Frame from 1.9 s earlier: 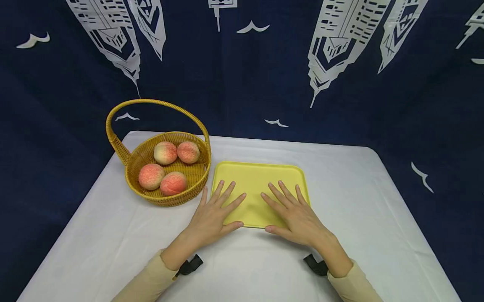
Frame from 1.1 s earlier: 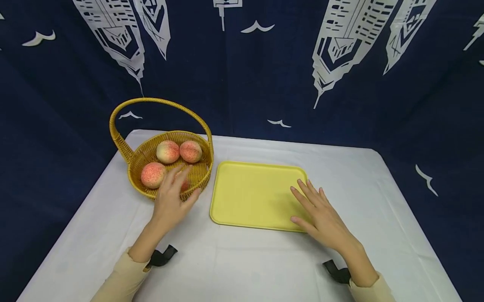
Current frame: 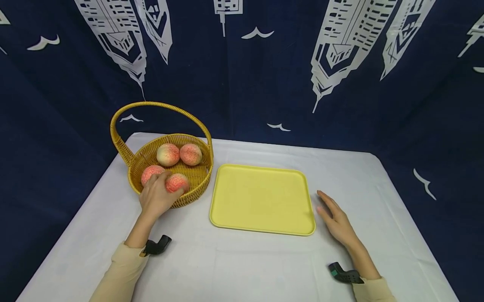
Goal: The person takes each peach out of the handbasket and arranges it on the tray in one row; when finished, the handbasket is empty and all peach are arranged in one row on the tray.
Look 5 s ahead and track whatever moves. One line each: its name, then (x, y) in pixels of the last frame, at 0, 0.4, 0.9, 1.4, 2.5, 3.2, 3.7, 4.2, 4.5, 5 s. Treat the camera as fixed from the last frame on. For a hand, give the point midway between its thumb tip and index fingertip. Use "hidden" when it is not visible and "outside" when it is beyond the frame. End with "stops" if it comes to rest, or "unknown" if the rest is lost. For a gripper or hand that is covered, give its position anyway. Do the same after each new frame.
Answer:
pink-red peach: (177, 185) (177, 184) (177, 183) (172, 176) (230, 179) (284, 186) (295, 193) (298, 193) stops
left hand: (182, 180) (183, 180) (184, 181) (179, 173) (239, 177) (292, 185) (304, 191) stops
right hand: (322, 199) (317, 203) (315, 205) (314, 207) unknown

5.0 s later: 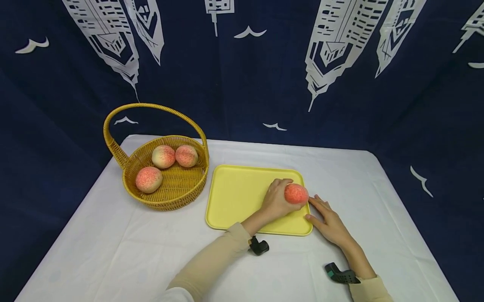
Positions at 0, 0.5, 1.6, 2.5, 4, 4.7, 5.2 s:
pink and cream peach: (149, 180) (149, 180) (149, 180) (149, 177) (148, 165) (191, 172) (240, 177)
left hand: (302, 193) (269, 193) (149, 165) (155, 172) (156, 162) (200, 170) (249, 177)

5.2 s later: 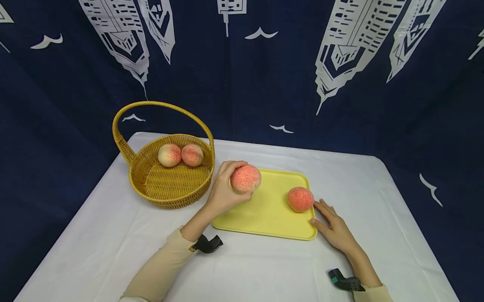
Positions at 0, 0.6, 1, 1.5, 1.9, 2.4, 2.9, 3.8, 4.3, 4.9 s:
pink and cream peach: (246, 179) (272, 190) (272, 192) stops
left hand: (254, 179) (280, 190) (280, 192) (281, 193) (283, 193) (281, 188) (236, 177) (174, 150) (174, 152) (171, 154)

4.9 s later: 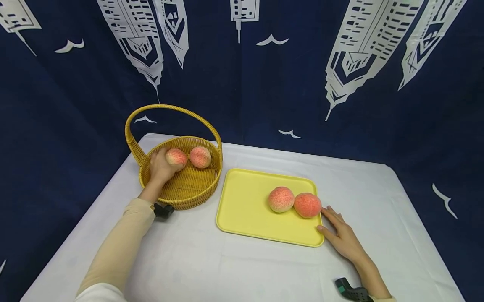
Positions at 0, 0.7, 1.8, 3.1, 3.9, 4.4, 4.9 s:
pink and cream peach: (175, 159) (183, 156) (249, 184) (256, 197) stops
left hand: (180, 156) (189, 154) (253, 184) (260, 193) (257, 189) (214, 156) (203, 147)

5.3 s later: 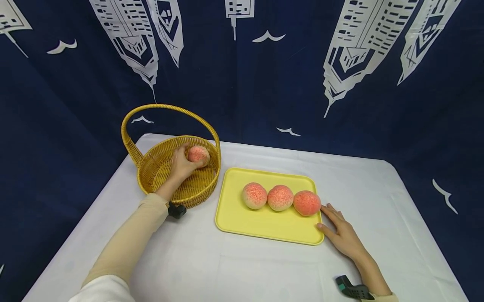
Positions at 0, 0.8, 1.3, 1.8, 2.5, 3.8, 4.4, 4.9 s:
pink and cream peach: (198, 155) (198, 157) (196, 152) (206, 156) (233, 195) stops
left hand: (203, 152) (202, 155) (200, 151) (211, 156) (236, 193) stops

